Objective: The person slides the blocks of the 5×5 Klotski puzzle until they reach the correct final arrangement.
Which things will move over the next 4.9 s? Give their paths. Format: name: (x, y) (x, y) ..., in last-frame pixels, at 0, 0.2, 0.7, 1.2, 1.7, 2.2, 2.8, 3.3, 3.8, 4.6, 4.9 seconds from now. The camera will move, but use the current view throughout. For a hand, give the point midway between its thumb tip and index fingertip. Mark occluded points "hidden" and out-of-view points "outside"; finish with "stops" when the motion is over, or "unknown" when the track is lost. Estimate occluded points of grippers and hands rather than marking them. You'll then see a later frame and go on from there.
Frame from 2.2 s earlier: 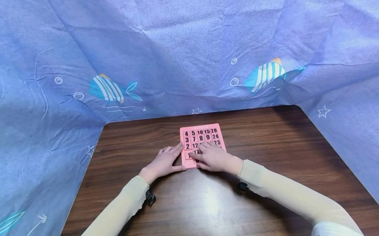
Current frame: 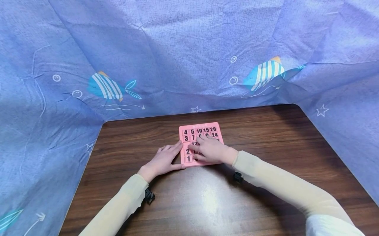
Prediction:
right hand: (190, 153) (190, 148) (189, 143) (190, 148) (190, 149) (190, 138) (189, 141) (190, 143) (192, 138) (191, 137) (201, 137)

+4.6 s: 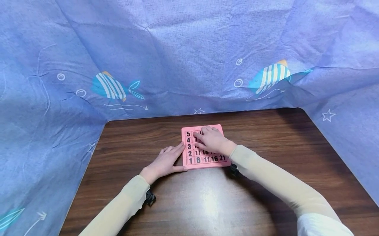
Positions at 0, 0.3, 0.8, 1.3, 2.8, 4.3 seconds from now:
right hand: (194, 139) (205, 139) (201, 140) (198, 140) (204, 139) (213, 139)

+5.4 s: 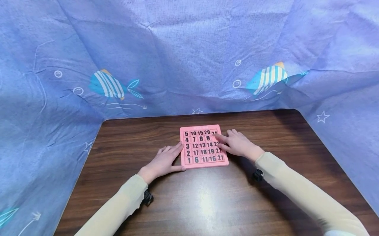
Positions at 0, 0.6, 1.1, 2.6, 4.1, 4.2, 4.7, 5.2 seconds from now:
pink tile number 21: (220, 158) (220, 158) (220, 158) (220, 158) (219, 152) stops
right hand: (217, 142) (216, 141) (220, 150) (218, 148) (224, 158) (223, 156) (223, 163) (208, 165)

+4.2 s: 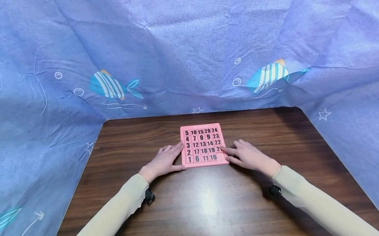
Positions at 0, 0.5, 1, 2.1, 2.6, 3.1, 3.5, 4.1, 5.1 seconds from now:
pink tile number 1: (189, 160) (189, 160) (189, 160) (189, 160) (190, 160) (193, 159) (194, 159) stops
pink tile number 16: (213, 157) (220, 157) hidden (221, 156) stops
pink tile number 11: (205, 158) (205, 158) (206, 157) (214, 157) stops
pink tile number 6: (197, 159) (197, 159) (197, 159) (205, 158) hidden hidden hidden (205, 158) (205, 158)
right hand: (224, 155) (223, 162) (208, 164) (207, 164) (194, 167) (192, 159) (191, 162) (189, 149) (190, 145)

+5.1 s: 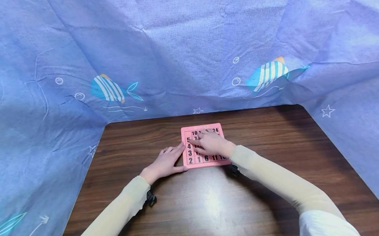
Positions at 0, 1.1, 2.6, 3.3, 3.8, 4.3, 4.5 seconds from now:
pink tile number 24: (216, 130) hidden (208, 131) stops
right hand: (191, 145) (194, 138) (208, 138) (216, 140) (219, 144) (220, 151) (223, 156)

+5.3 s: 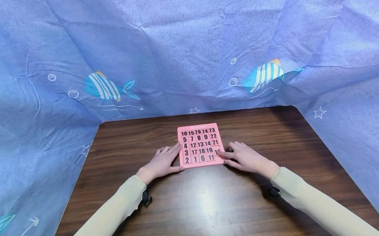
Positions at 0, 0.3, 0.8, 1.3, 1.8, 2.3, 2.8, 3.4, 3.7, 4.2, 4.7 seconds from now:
pink tile number 1: (195, 159) (195, 159) (195, 159) (195, 159) (196, 159) (203, 158) hidden hidden hidden hidden hidden
pink tile number 2: (187, 160) (187, 160) (187, 160) (187, 160) (187, 160) (187, 160) (193, 159) hidden hidden hidden (195, 160)
pink tile number 6: (203, 158) (203, 158) (203, 158) (208, 157) (209, 157) (211, 157) hidden hidden hidden hidden hidden
right hand: (221, 159) (216, 160) (219, 164) (211, 165) (202, 166) (206, 164) (195, 167) (189, 163) (187, 160) (187, 158) (187, 149)

